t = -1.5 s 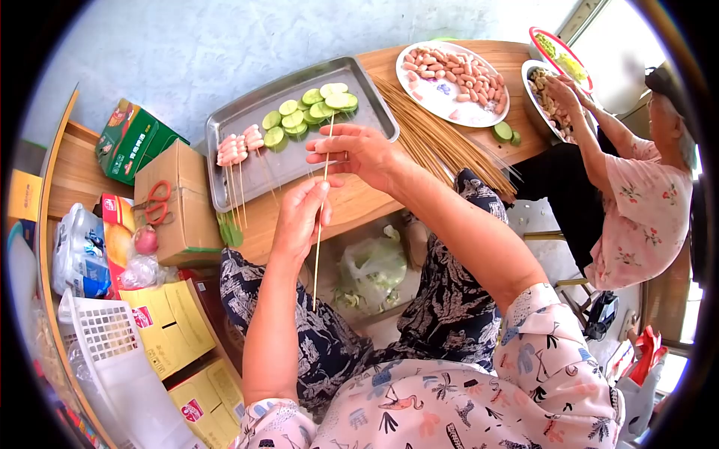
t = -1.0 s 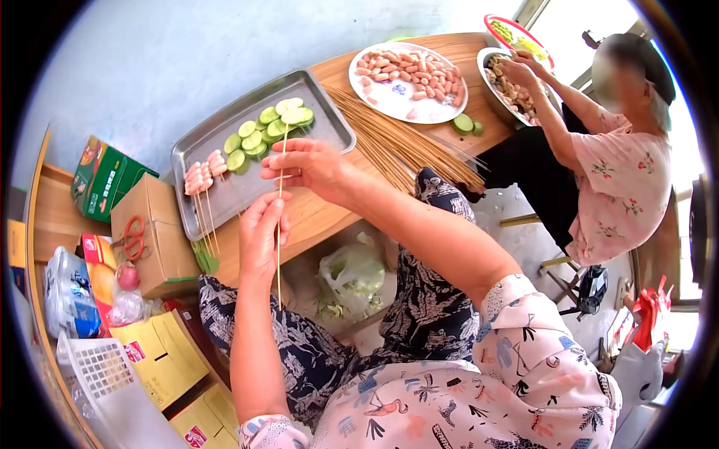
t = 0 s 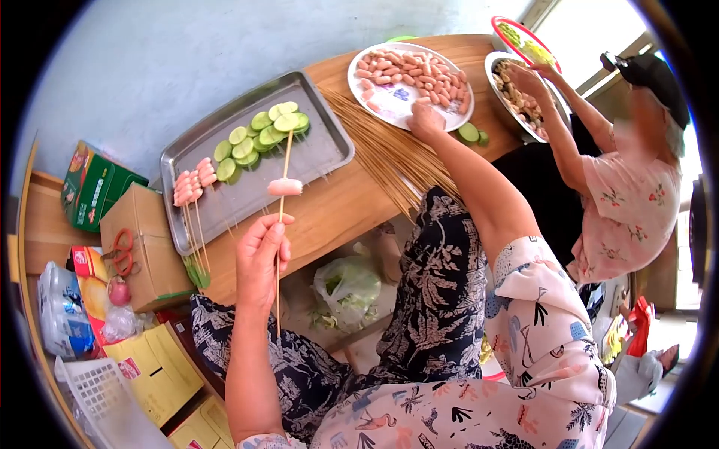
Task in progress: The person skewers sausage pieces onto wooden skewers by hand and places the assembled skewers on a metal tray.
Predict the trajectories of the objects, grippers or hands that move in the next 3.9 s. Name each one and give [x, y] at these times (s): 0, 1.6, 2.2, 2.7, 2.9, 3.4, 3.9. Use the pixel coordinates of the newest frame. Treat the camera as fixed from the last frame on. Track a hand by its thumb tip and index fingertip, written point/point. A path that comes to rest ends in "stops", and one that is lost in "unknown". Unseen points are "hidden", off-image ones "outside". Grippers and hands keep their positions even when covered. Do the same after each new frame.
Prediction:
wooden skewer: [279, 236] [283, 256] [281, 257] [281, 255] [282, 255] [281, 253] [278, 249]
small pink sausage: [284, 187] [297, 204] [295, 204] [293, 201] [293, 201] [292, 201] [284, 197]
small pink sausage: [421, 103] [309, 138] [308, 137] [306, 138] [305, 139] [298, 158] [283, 182]
left hand: [278, 223]/[288, 220] [288, 239]/[300, 239] [287, 238]/[299, 238] [285, 236]/[297, 237] [286, 236]/[296, 236] [286, 234]/[296, 234] [280, 232]/[290, 230]
right hand: [412, 117]/[419, 113] [315, 131]/[307, 130] [312, 131]/[305, 127] [311, 133]/[301, 129] [311, 136]/[303, 130] [298, 153]/[298, 146] [307, 147]/[303, 148]

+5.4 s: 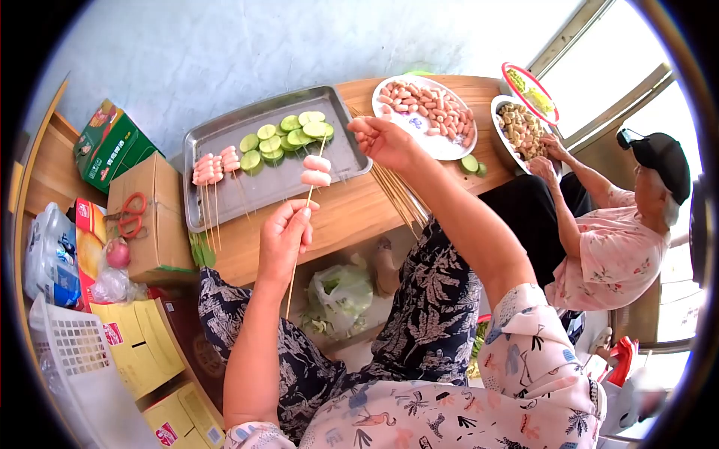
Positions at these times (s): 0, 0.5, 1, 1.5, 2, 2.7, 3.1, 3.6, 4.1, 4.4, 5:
wooden skewer: [302, 227] [303, 233] [307, 231] [306, 232] [305, 233] [304, 233] [304, 233] [303, 230] [314, 214] [311, 212] [315, 208]
small pink sausage: [317, 164] [324, 174] [327, 175] [326, 176] [327, 175] [326, 176] [325, 177] [321, 171] [330, 166] stops
small pink sausage: [358, 126] [335, 137] [342, 136] [340, 139] [339, 140] [335, 146] [330, 154] [325, 159] [334, 154] stops
right hand: [368, 117]/[357, 121] [350, 136]/[333, 130] [346, 133]/[336, 124] [344, 135]/[338, 122] [351, 134]/[342, 121] [343, 140]/[337, 130] [337, 149]/[331, 139] [353, 141]/[344, 141] [401, 128]/[396, 122] [389, 117]/[384, 113] [392, 116]/[387, 110]

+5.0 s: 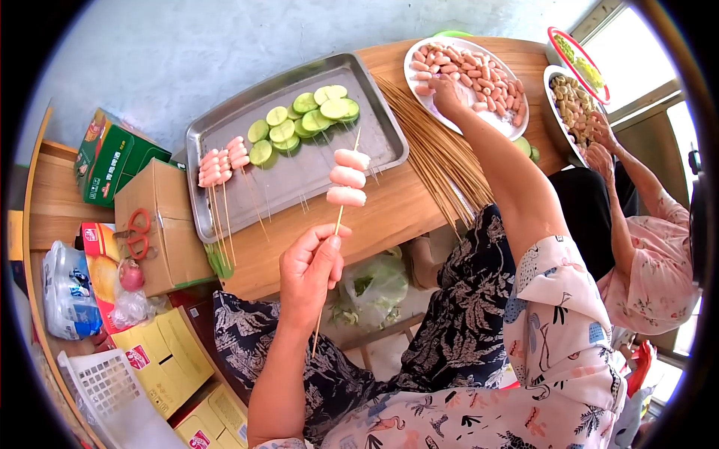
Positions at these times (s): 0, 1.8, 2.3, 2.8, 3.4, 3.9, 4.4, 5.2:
wooden skewer: [335, 239] [331, 268] [330, 268] [329, 269] [328, 270] [329, 268] hidden hidden
small pink sausage: [346, 196] [353, 214] [351, 214] [350, 214] [346, 214] [350, 213] hidden hidden
small pink sausage: [347, 177] [356, 195] [355, 195] [354, 195] [350, 195] [353, 196] hidden hidden
small pink sausage: [352, 159] [363, 177] [361, 177] [360, 177] [356, 177] [359, 178] hidden hidden
small pink sausage: [434, 82] [377, 128] [372, 129] [373, 133] stops
left hand: [335, 238]/[348, 235] [337, 255]/[350, 251] unknown
right hand: [429, 87]/[422, 79] [391, 135]/[380, 135] [387, 132]/[376, 123] [393, 127]/[375, 130] [397, 124]/[365, 125] [389, 129]/[374, 120] stops

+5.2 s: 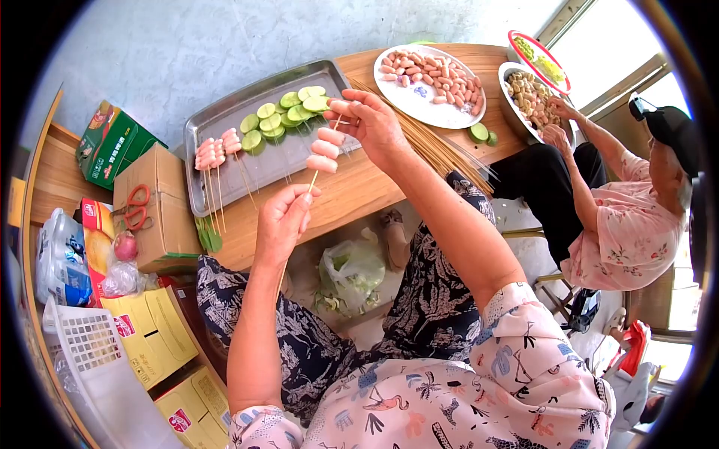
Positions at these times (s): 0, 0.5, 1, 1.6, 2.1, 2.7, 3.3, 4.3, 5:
wooden skewer: hidden hidden [303, 205] [300, 199] hidden hidden [300, 201] [267, 196] [254, 178]
small pink sausage: hidden hidden [319, 163] [309, 152] [307, 153] [308, 155] [311, 157] [252, 149] [239, 150]
small pink sausage: hidden hidden [322, 149] [309, 138] [309, 139] [309, 141] [313, 143] [246, 138] [236, 143]
small pink sausage: hidden hidden [327, 135] [312, 126] hidden hidden [316, 129] [242, 127] [234, 137]
small pink sausage: [342, 107] [337, 114] [330, 122] [317, 114] hidden hidden [321, 116] [240, 117] [232, 132]
right hand: [351, 101]/[344, 94] [339, 107]/[336, 101] [337, 117]/[336, 109] [307, 142]/[298, 143] [303, 147]/[297, 148] [310, 133]/[298, 145] [319, 124]/[306, 129] [289, 193]/[286, 205] [264, 217]/[261, 210]

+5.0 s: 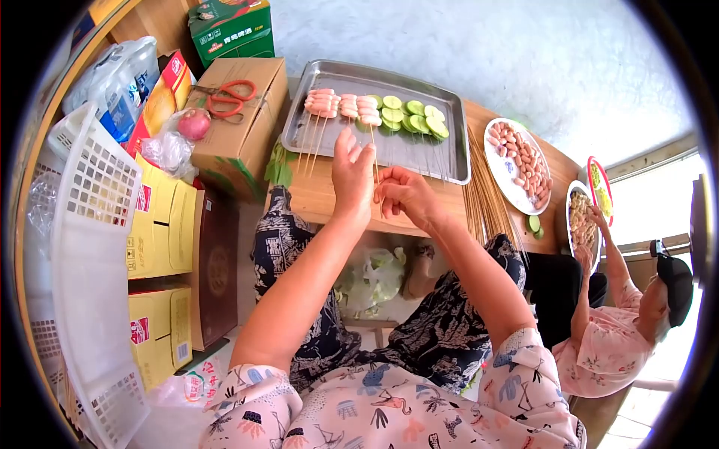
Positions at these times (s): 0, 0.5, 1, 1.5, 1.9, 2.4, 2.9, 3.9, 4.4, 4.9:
wooden skewer: [374, 152] [349, 138] [330, 134] stops
small pink sausage: [370, 120] [348, 114] [342, 110] stops
small pink sausage: [368, 112] [347, 107] stops
small pink sausage: [367, 106] [345, 101] stops
small pink sausage: [366, 100] [345, 95] stops
wooden skewer: hidden hidden hidden hidden hidden [475, 203] [486, 217] [435, 184] [419, 180] [435, 189]
left hand: [373, 145]/[352, 131] [378, 138]/[372, 125] [373, 136]/[380, 127] [369, 113]/[387, 126] [415, 134]/[423, 146] [420, 139]/[427, 151] [430, 152]/[437, 163] [433, 146]/[438, 153] [408, 142]/[417, 150] [426, 151]/[431, 161]
right hand: [380, 190]/[378, 183] [350, 137]/[346, 141] [404, 152]/[399, 152] [491, 246]/[488, 247] [474, 244]/[478, 246] [479, 253]/[480, 255] [484, 261]/[484, 263] [500, 184]/[498, 182] [520, 139]/[525, 140] [511, 149]/[510, 148]

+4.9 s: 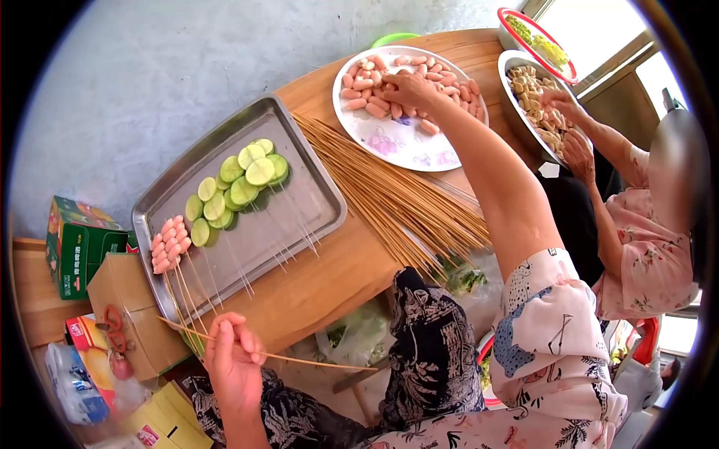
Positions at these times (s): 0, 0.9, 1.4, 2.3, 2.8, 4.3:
wooden skewer: [264, 355] [256, 338] [257, 370] [272, 393] stops
small pink sausage: hidden hidden [420, 133] [237, 242] [240, 252] [243, 259]
left hand: [219, 322]/[237, 321] [237, 341]/[234, 320] [215, 340]/[222, 325] [254, 366]/[272, 356] [262, 366]/[282, 356] [261, 367]/[281, 358]
right hand: [382, 96]/[384, 90] [393, 163]/[390, 155] [408, 141]/[415, 135] [267, 231]/[250, 217] [258, 240]/[230, 232] [248, 250]/[222, 226]

